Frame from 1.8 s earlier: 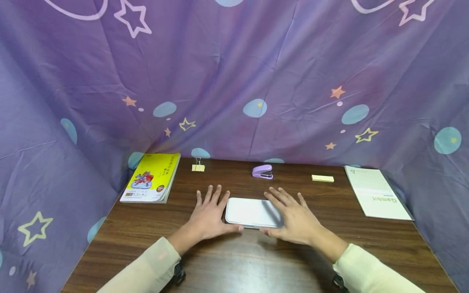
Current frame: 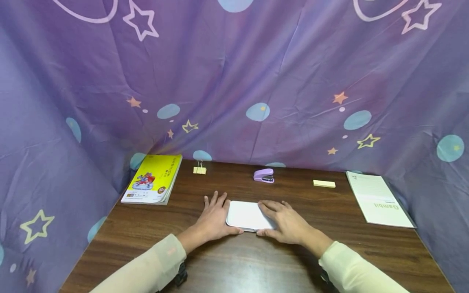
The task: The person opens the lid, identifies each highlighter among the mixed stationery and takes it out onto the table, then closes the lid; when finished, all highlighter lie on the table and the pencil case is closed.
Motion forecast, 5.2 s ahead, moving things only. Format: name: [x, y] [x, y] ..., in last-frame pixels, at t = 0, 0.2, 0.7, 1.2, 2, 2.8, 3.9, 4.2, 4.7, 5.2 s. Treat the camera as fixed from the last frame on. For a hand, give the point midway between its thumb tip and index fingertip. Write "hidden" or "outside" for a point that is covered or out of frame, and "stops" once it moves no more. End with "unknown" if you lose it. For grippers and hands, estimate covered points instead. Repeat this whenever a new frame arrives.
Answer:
right hand: [264, 215] [264, 215] [265, 211] [267, 200] [285, 186] [274, 207] [271, 211] [271, 210] [257, 209] [258, 211]

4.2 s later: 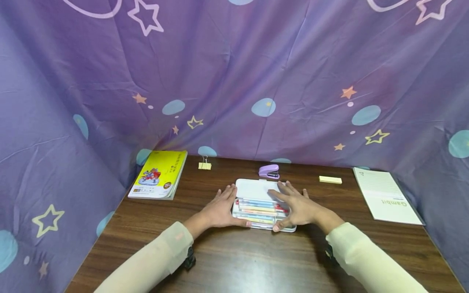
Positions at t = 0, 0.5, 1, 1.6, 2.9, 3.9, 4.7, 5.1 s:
yellow-green highlighter: hidden hidden hidden hidden [264, 199] [316, 199] [323, 202] [323, 202]
right hand: [276, 206] [262, 206] [263, 207] [264, 209] [272, 200] [318, 197] [326, 200] [326, 199]

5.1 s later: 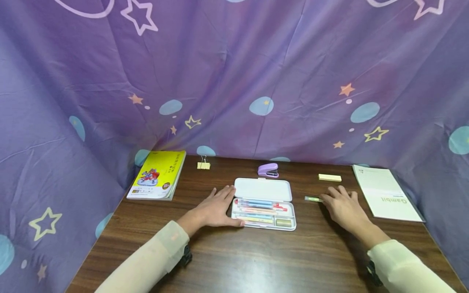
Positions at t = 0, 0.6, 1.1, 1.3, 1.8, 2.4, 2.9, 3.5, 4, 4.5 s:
light blue highlighter: [255, 205] [255, 205] [255, 205] [255, 205] [255, 205] [254, 204] [260, 201] [293, 199] [318, 202] [322, 203]
right hand: [326, 197] [305, 197] [273, 201] [264, 204] [262, 205] [264, 204] [272, 200] [301, 197] [326, 199] [330, 201]

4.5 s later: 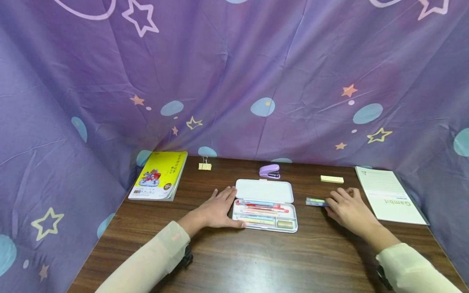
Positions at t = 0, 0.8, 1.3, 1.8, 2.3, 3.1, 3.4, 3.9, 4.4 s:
lavender-blue highlighter: [256, 202] [256, 202] [256, 202] [256, 202] [256, 202] [255, 201] [258, 201] [274, 199] [300, 200]
right hand: [332, 203] [332, 202] [323, 199] [283, 200] [262, 202] [263, 202] [269, 200] [285, 197] [308, 198]

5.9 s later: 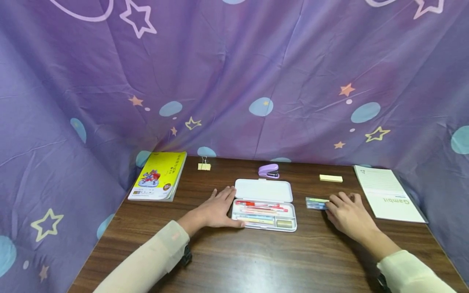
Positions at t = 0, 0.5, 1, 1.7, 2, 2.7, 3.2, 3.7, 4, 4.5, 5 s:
pink highlighter: [256, 211] [256, 211] [256, 211] [256, 211] [256, 211] [256, 211] [256, 210] [255, 210] [257, 209] [266, 206] [288, 201]
right hand: [333, 207] [331, 206] [304, 202] [268, 208] [265, 212] [265, 212] [266, 212] [265, 212] [266, 209] [276, 203] [295, 199]

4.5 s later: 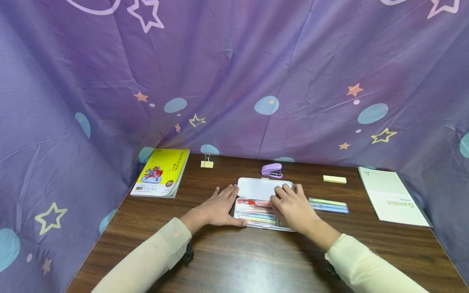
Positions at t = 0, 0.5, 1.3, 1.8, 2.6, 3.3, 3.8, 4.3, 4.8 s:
pink highlighter: [269, 205] [291, 202] [324, 206] [328, 210] [330, 213] stops
right hand: [279, 203] [298, 200] [330, 205] [336, 210] [337, 212] [336, 212] [336, 212] [335, 211] [331, 209]

